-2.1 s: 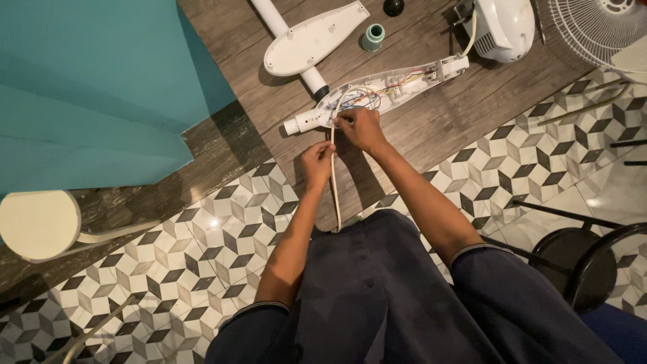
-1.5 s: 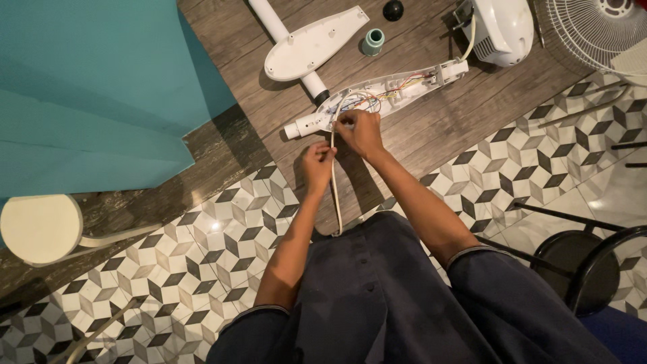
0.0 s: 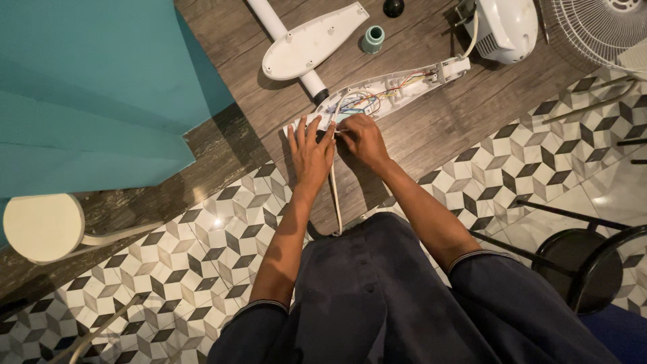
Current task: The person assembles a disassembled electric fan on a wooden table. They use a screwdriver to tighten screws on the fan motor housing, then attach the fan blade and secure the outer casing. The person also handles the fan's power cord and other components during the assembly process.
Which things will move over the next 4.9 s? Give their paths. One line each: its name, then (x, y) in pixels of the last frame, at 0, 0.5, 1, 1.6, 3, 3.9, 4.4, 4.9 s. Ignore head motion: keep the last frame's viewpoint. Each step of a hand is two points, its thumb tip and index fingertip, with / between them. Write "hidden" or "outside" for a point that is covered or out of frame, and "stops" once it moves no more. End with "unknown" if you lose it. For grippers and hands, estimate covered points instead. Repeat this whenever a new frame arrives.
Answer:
white power cord: (333, 172) (332, 173) (332, 174) (333, 175) (348, 193) stops
left hand: (334, 142)/(335, 125) (332, 142)/(324, 124) (331, 141)/(327, 130) (332, 143)/(328, 133) (353, 195)/(339, 169) (359, 167)/(344, 138) (357, 119)/(339, 90) (347, 95)/(326, 61)
right hand: (342, 135)/(342, 128) (338, 132)/(340, 125) (334, 126)/(337, 123) (336, 124)/(338, 122) (369, 188)/(375, 163) (381, 160)/(387, 130) (389, 107)/(393, 74) (378, 73)/(374, 37)

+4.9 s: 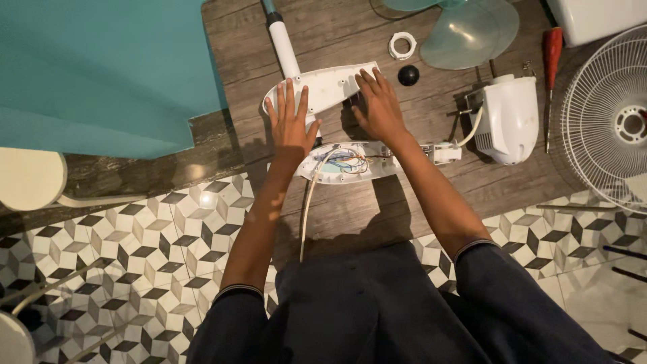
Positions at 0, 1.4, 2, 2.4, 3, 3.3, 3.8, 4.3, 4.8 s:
white oval plastic cover: (323, 89) (339, 126) (318, 225) (312, 224) (328, 193) (336, 170) (343, 165) (339, 164) (339, 152)
white fan housing with wiring: (364, 161) (364, 161) (364, 161) (364, 161) (364, 161) (364, 161) (364, 161) (364, 161) (340, 162)
left hand: (320, 121)/(305, 85) (310, 160)/(285, 121) (272, 201)/(273, 199) (273, 226)/(263, 198) (287, 206)/(274, 180) (297, 192)/(275, 167) (302, 190)/(282, 167) (307, 187)/(285, 152) (307, 180)/(305, 131)
right hand: (355, 109)/(358, 75) (377, 127)/(378, 116) (350, 243)/(353, 205) (337, 250)/(352, 219) (365, 214)/(375, 179) (374, 187)/(382, 149) (375, 183)/(385, 143) (381, 181)/(405, 133) (391, 167)/(401, 134)

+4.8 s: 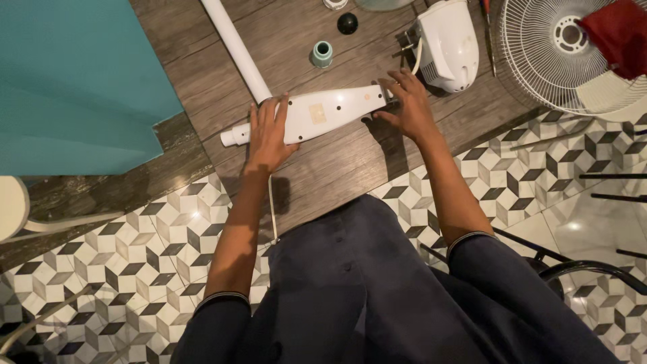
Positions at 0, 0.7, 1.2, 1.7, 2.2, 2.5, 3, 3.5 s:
left hand: (298, 147)/(285, 95) (295, 146)/(286, 98) (294, 150)/(286, 101) (311, 147)/(293, 96) (314, 146)/(294, 96) stops
right hand: (378, 118)/(381, 81) (375, 115)/(377, 87) (376, 118)/(378, 88) (370, 124)/(367, 88) (357, 126)/(366, 84) (338, 137)/(348, 87) (332, 148)/(339, 91) (328, 142)/(341, 93)

